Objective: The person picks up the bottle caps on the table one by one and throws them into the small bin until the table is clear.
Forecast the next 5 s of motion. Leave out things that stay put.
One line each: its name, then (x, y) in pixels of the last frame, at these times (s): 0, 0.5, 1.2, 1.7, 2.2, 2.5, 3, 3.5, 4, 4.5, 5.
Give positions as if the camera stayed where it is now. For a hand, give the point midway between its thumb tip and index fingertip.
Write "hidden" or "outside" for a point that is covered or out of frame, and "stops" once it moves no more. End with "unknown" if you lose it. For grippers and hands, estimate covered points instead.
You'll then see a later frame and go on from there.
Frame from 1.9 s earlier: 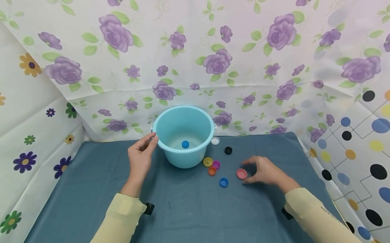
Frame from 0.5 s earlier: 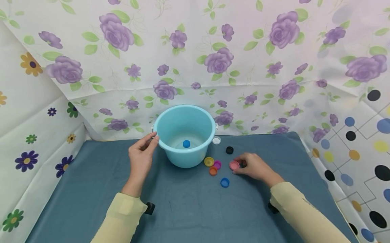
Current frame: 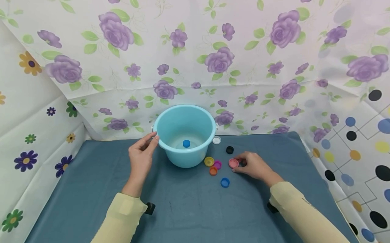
pink bottle cap: (233, 163) (234, 163) (236, 155) (234, 137) (223, 125) (214, 122) (197, 121) (181, 124) (180, 146) stops
right hand: (229, 164) (230, 164) (232, 157) (231, 139) (221, 128) (213, 125) (196, 124) (181, 127) (181, 128) (182, 128) (188, 126)

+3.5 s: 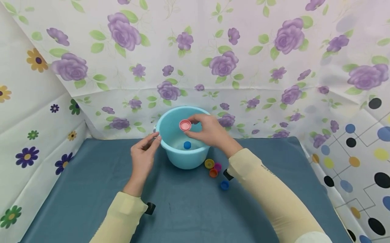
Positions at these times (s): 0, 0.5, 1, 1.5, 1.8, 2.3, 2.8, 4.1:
pink bottle cap: (185, 125) (185, 147) stops
right hand: (184, 128) (184, 129) (184, 129) (190, 127) (198, 126) (216, 127) (228, 132) (228, 147)

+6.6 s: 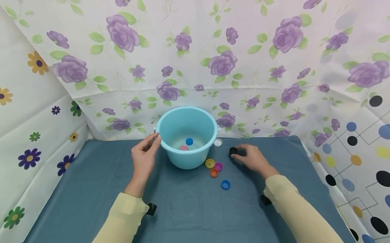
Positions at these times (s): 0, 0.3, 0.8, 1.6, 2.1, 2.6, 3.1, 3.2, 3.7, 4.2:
black bottle cap: (233, 151) (235, 146) (236, 135) (218, 116) (200, 118) (195, 123) (193, 125) (192, 126) (176, 147) (176, 147)
right hand: (230, 151) (231, 147) (232, 137) (216, 120) (199, 121) (193, 125) (191, 127) stops

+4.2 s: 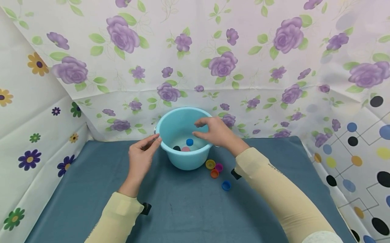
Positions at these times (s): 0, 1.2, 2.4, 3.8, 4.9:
white bottle cap: (218, 146) (218, 146) (218, 146) (217, 145) (226, 151)
right hand: (191, 129) (218, 119) (220, 141) (215, 145) (224, 151)

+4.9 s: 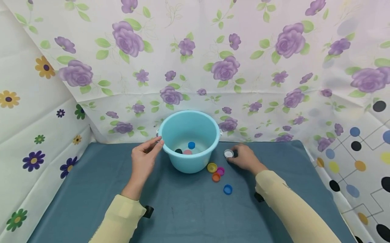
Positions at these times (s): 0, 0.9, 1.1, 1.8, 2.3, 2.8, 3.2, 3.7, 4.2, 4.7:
white bottle cap: (229, 154) (237, 142) (238, 136) (220, 119) (202, 116) (190, 124) (188, 129) (188, 131) hidden hidden
right hand: (226, 154) (233, 143) (234, 137) (217, 121) (200, 119) (189, 126) (187, 131) stops

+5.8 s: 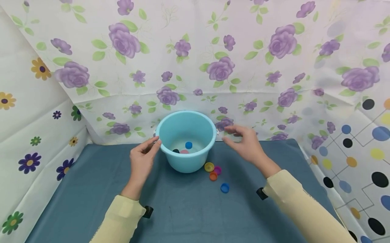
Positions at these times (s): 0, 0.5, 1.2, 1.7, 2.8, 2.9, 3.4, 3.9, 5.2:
blue bottle cap: (225, 188) (225, 188) (225, 188) (225, 188) (223, 186) (223, 186) (224, 183) (227, 177) (222, 126)
right hand: (220, 134) (223, 158) (224, 176) (223, 182) (220, 185) (220, 185) (221, 182) (223, 176) (218, 128)

